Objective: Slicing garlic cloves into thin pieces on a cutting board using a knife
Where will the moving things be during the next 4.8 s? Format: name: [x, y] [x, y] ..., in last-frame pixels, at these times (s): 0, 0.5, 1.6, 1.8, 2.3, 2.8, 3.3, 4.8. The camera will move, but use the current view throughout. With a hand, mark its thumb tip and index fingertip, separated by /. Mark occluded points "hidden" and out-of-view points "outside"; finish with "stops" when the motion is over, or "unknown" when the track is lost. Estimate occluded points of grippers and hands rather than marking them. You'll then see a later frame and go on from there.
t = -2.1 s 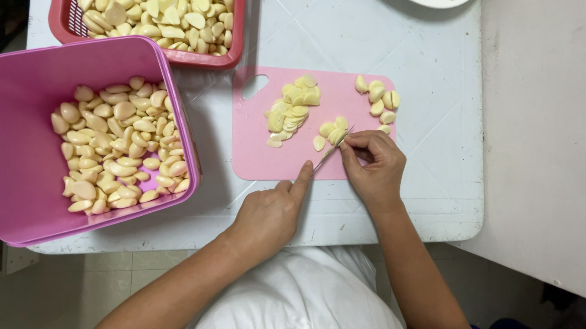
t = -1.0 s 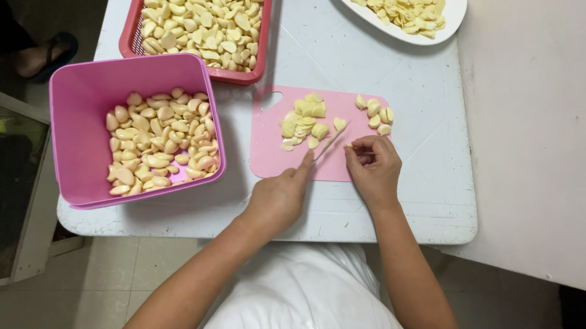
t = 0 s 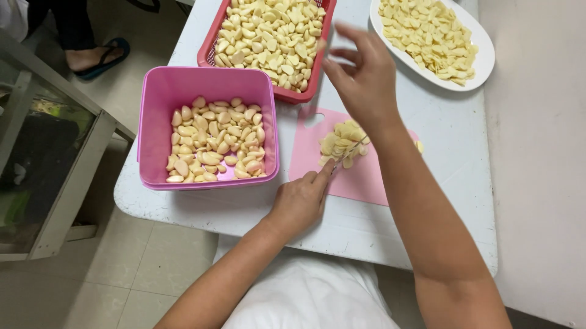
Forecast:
small knife with black handle: [338, 163] [339, 158] [327, 174] [333, 176] [344, 177] [356, 186] [360, 185] [359, 181]
peeled garlic clove: [408, 139] [408, 139] [408, 139] [408, 138] [384, 166] [375, 173] stops
left hand: [324, 186]/[332, 160] [324, 181]/[332, 161] [306, 201]/[316, 178] [318, 198]/[329, 174] [329, 198]/[337, 174] [334, 208]/[344, 188] [333, 212]/[346, 188] [327, 209]/[346, 182]
right hand: [323, 60]/[335, 26] [364, 147]/[362, 143] [442, 126]/[436, 114] [402, 146]/[409, 130] [381, 173]/[389, 159] [374, 178]/[382, 169] stops

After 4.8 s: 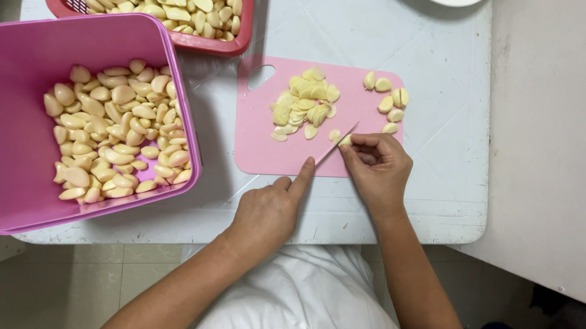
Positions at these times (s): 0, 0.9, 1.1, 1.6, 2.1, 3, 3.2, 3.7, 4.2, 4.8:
left hand: [287, 197]/[308, 161] [290, 200]/[312, 165] [287, 205]/[309, 168] [293, 200]/[313, 163] [290, 203]/[311, 166] [291, 202]/[312, 165] [286, 207]/[306, 168] [286, 201]/[307, 163] [284, 208]/[306, 170] [293, 201]/[313, 164]

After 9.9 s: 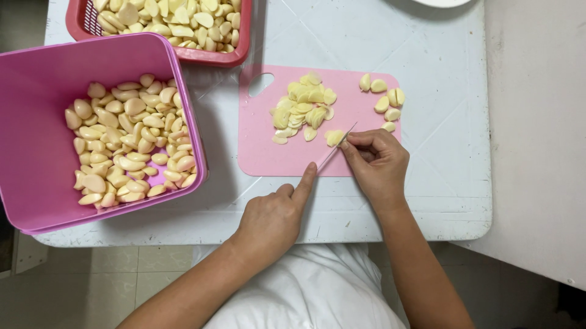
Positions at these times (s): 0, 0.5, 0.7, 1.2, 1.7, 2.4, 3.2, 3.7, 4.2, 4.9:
left hand: [289, 204]/[311, 166] [287, 207]/[308, 168] [292, 202]/[312, 165] [288, 208]/[308, 168] [288, 208]/[308, 170] [298, 195]/[315, 159] [288, 205]/[305, 165] [283, 213]/[303, 174] [288, 208]/[307, 170] [297, 193]/[315, 158]

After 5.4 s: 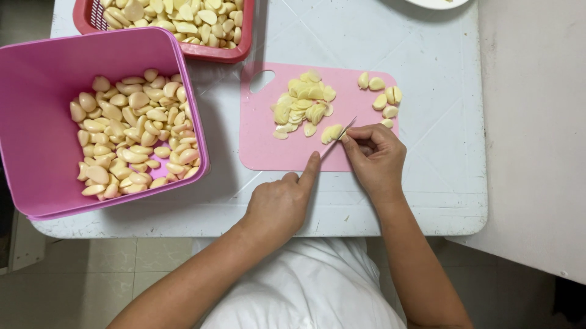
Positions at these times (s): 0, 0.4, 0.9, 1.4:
small knife with black handle: [327, 150] [323, 157] [318, 162] [324, 156]
left hand: [295, 191]/[313, 156] [289, 201]/[308, 162] [285, 205]/[303, 168] [291, 197]/[310, 161]

